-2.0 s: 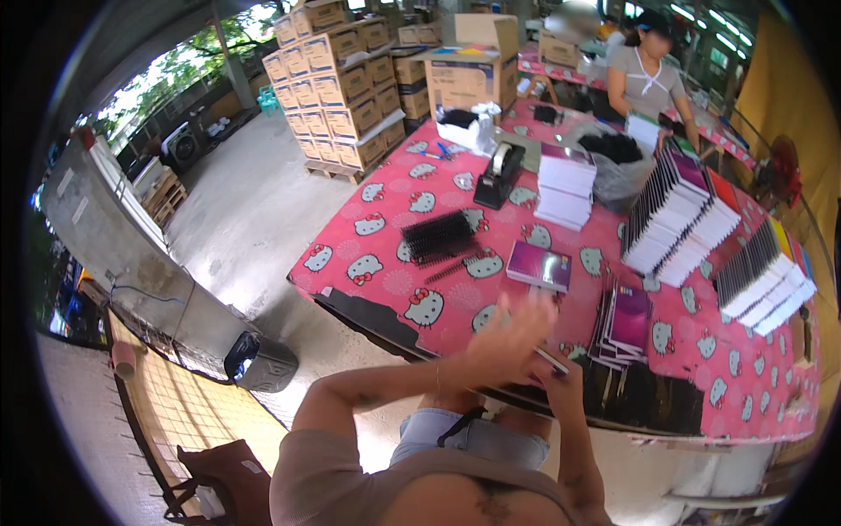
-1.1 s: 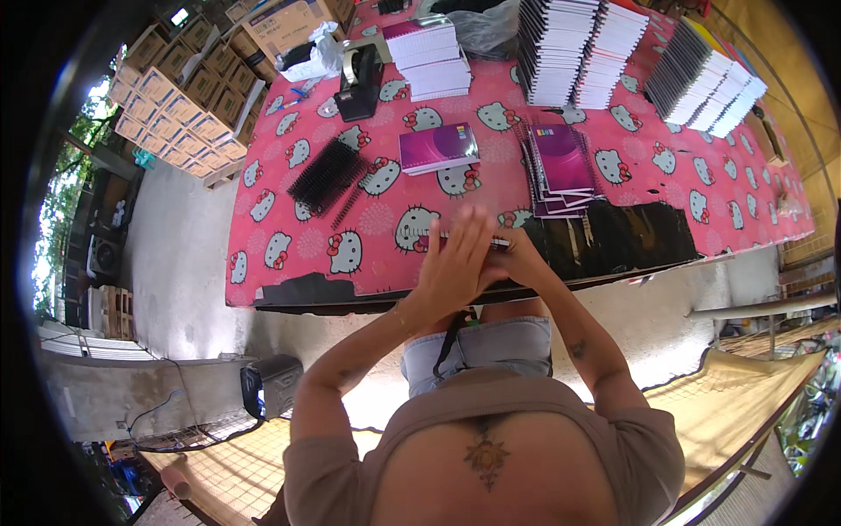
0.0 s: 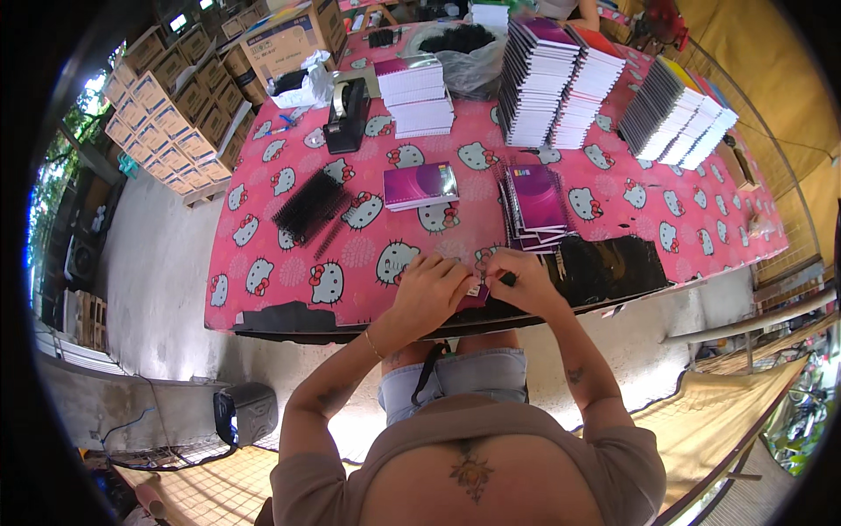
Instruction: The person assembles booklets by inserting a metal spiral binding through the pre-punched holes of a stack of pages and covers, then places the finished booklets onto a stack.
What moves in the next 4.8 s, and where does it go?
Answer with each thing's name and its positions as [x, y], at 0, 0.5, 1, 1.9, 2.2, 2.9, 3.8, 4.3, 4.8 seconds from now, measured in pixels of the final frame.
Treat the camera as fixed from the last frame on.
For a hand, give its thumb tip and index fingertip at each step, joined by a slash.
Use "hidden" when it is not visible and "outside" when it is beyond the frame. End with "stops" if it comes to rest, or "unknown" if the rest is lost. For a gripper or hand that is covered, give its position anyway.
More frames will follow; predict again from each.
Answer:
purple booklet: [465, 288] [526, 214] [544, 192] stops
purple booklet: [420, 184] [420, 184] [453, 239] [458, 266] [450, 267] [452, 269] [462, 278] [459, 278] [448, 289]
black metal spiral coil: [465, 271] [515, 211] [524, 192] stops
black metal spiral coil: hidden hidden hidden [331, 210] [379, 258] [382, 260] [409, 259] [407, 253] [399, 263]
left hand: [467, 283]/[466, 274] [449, 218]/[453, 196] [430, 245]/[442, 222] [342, 216]/[340, 203] [392, 260]/[388, 251] [403, 266]/[401, 250] [445, 298]/[419, 251] [451, 288]/[427, 241] [446, 269]/[413, 218]
right hand: [488, 281]/[492, 272] [526, 236]/[520, 208] [483, 257]/[496, 220] [465, 272]/[465, 260] [460, 275]/[459, 264] [461, 275]/[456, 261] [460, 280]/[457, 264] [465, 281]/[461, 267] [453, 285]/[450, 268]

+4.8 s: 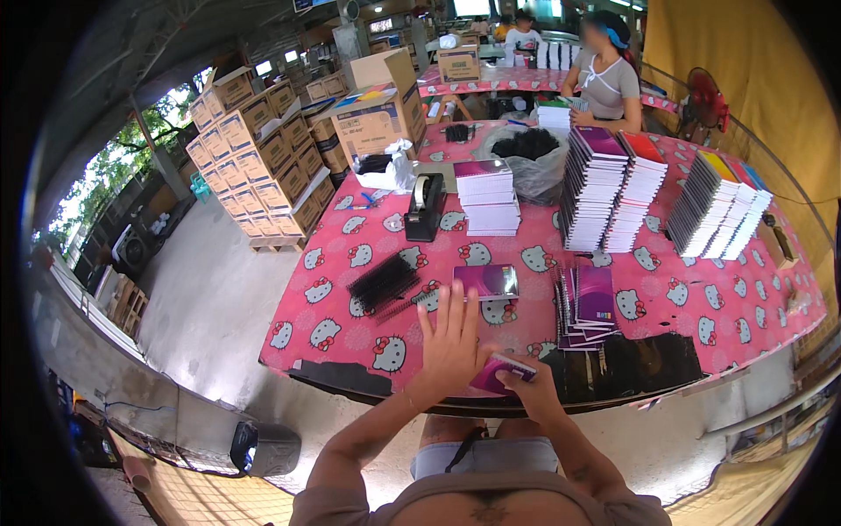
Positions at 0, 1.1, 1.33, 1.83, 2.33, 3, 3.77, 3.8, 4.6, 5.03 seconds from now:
purple booklet: [594, 295] [594, 295] [594, 295] [594, 295] [594, 295] [599, 278] [584, 289] stops
purple booklet: [499, 373] [508, 369] [509, 369] [496, 365] [509, 375] [599, 278] [584, 289] stops
purple booklet: [485, 281] [485, 281] [485, 281] [485, 281] [485, 281] [483, 278] [511, 361] [514, 357] [507, 352] [508, 359]
black metal spiral coil: [460, 346] [480, 350] [477, 353] [487, 353] [501, 358] [580, 278] [565, 290] stops
black metal spiral coil: [405, 305] [405, 305] [405, 305] [405, 305] [405, 305] [405, 305] [405, 305] [405, 305] [449, 335] [449, 337]
left hand: [500, 356]/[478, 308] [524, 384]/[507, 336] [521, 395]/[505, 348] [522, 399]/[516, 361] [516, 367]/[516, 355] [485, 301]/[491, 284] [475, 339]/[471, 317] [465, 326]/[460, 306] [466, 343]/[469, 333] [464, 342]/[465, 336]
right hand: [504, 371]/[504, 356] [508, 369]/[506, 350] [503, 375]/[501, 355] [503, 374]/[501, 355] [534, 371]/[536, 365] [605, 286]/[614, 270] [522, 361]/[530, 352] [524, 361]/[532, 352] [516, 360]/[513, 346] [519, 363]/[514, 350]

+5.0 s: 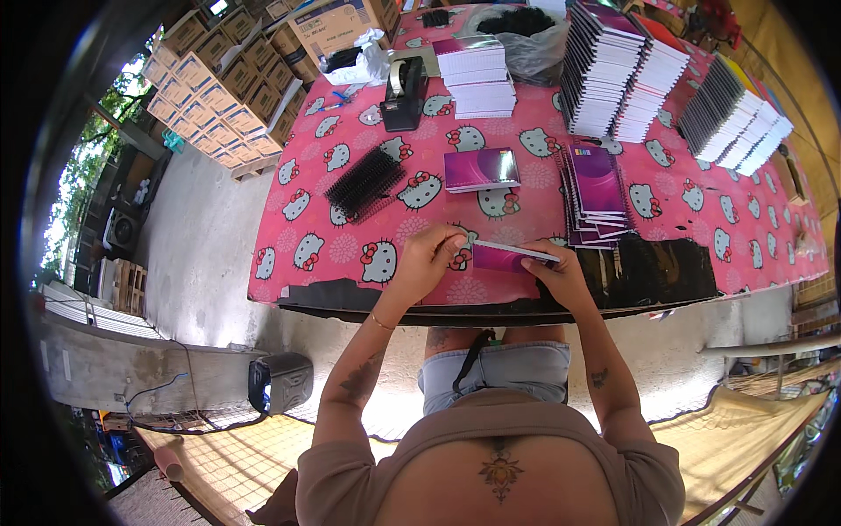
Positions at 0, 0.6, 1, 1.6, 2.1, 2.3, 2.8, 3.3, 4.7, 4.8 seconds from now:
purple booklet: [513, 258] [515, 262] [515, 264] [509, 275] [514, 270] [507, 271] [498, 274] [517, 273] [597, 182] [597, 182]
purple booklet: [481, 170] [481, 170] [481, 170] [481, 170] [481, 170] [481, 170] [481, 170] [481, 170] [501, 199] [523, 248]
black metal spiral coil: [444, 237] [452, 244] [461, 237] [467, 249] [490, 255] [490, 254] [489, 261] [509, 261] [574, 181] [574, 181]
left hand: [462, 241]/[463, 234] [471, 252]/[469, 242] [495, 261]/[483, 219] [506, 271]/[481, 216] [515, 288]/[500, 234] [521, 314]/[513, 261] [528, 324]/[523, 274] [532, 276]/[529, 254] [481, 211]/[491, 192] [500, 240]/[508, 221]
right hand: [525, 263]/[520, 248] [527, 269]/[521, 255] [525, 268]/[521, 253] [519, 273]/[516, 257] [520, 273]/[513, 253] [521, 273]/[514, 253] [518, 280]/[510, 257] [524, 280]/[520, 258] [548, 233]/[572, 183] [530, 255]/[545, 217]

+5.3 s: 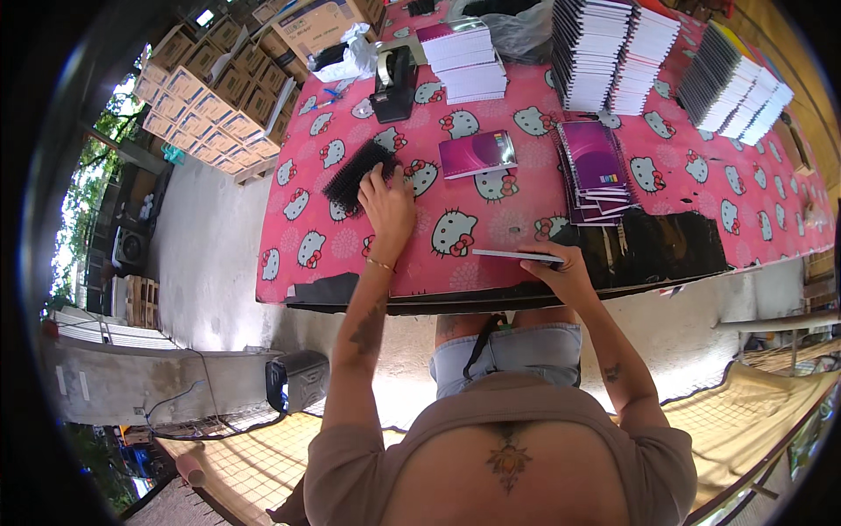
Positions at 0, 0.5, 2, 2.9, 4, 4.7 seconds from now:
purple booklet: [516, 258] [515, 252] [523, 253] [523, 259] [536, 255] [530, 258]
black metal spiral coil: [377, 176] [448, 238] [485, 233] [477, 244] [493, 247] [498, 239]
left hand: [414, 184]/[404, 170] [464, 248]/[465, 234] [518, 290]/[495, 237] [524, 270]/[515, 230] [541, 261]/[535, 229] [534, 251]/[533, 238]
right hand: [525, 264]/[522, 250] [525, 260]/[521, 243] [525, 258]/[523, 241] [523, 263]/[514, 246] [534, 254]/[526, 239] [546, 255]/[543, 238]

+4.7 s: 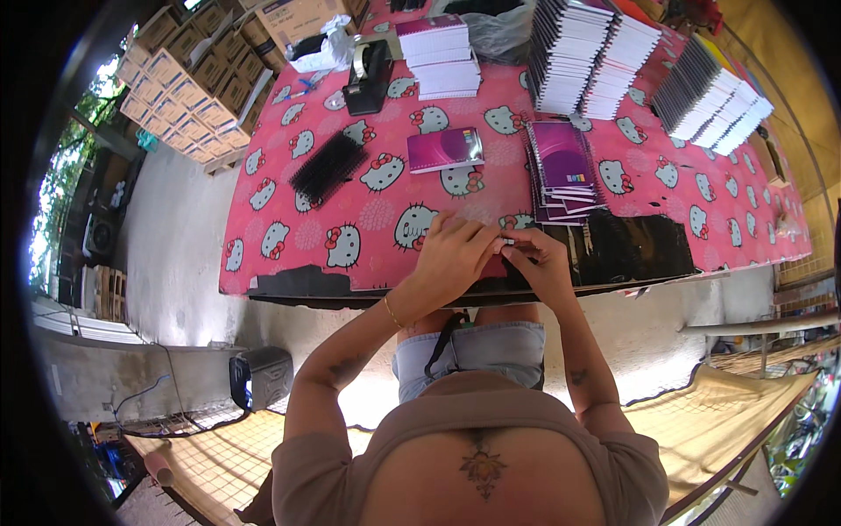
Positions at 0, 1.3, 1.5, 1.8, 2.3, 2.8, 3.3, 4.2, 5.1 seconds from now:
purple booklet: [491, 254] [565, 153] stops
purple booklet: [445, 149] [445, 149] [473, 204] [470, 230] [479, 240] [474, 238] [475, 238] [473, 249] [488, 244]
black metal spiral coil: [460, 235] [541, 154] stops
black metal spiral coil: hidden hidden hidden hidden [338, 164] [409, 223] [410, 223] [413, 235] [441, 226]
left hand: [496, 246]/[494, 234] [439, 172]/[447, 157] [458, 204]/[465, 187] [434, 220]/[434, 205] [356, 171]/[353, 163] [427, 235]/[428, 219] [422, 231]/[422, 219] [438, 245]/[435, 224] [478, 283]/[462, 230]
right hand: [508, 251]/[506, 235] [573, 146]/[596, 120] [507, 215]/[516, 176] [486, 237]/[491, 219] [489, 244]/[485, 228] [487, 246]/[481, 229] [487, 245]/[482, 228] [486, 254]/[478, 236] [491, 247]/[485, 229]

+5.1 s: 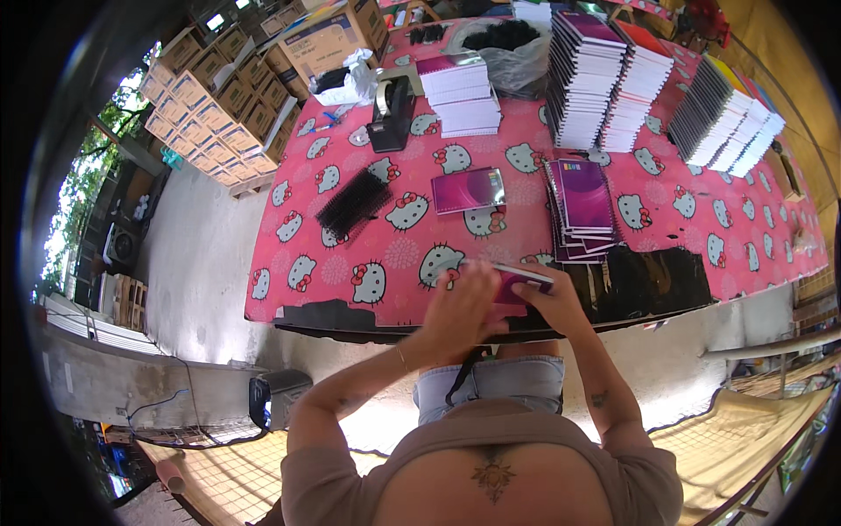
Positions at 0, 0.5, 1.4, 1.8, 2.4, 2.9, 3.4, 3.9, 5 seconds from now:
purple booklet: [513, 284] [497, 289] [484, 293] [511, 305] [512, 295] [582, 185] stops
purple booklet: [468, 189] [468, 189] [468, 189] [468, 189] [468, 189] [468, 186] [499, 283] [503, 277] [502, 275]
black metal spiral coil: [468, 266] [466, 275] [475, 283] [505, 291] [508, 278] [560, 187] stops
black metal spiral coil: hidden hidden hidden hidden hidden hidden hidden [368, 201] [437, 259]
left hand: [502, 321]/[488, 270] [510, 332]/[499, 282] [525, 332]/[506, 279] [509, 295]/[508, 283] [510, 300]/[513, 284] [468, 216]/[474, 195] [477, 274]/[462, 244] [385, 210]/[383, 194] [450, 271]/[453, 255]
right hand: [515, 286]/[510, 269] [504, 295]/[496, 276] [496, 301]/[488, 280] [530, 301]/[525, 282] [525, 287]/[533, 274] [565, 229]/[576, 179] [507, 283]/[512, 270] stops

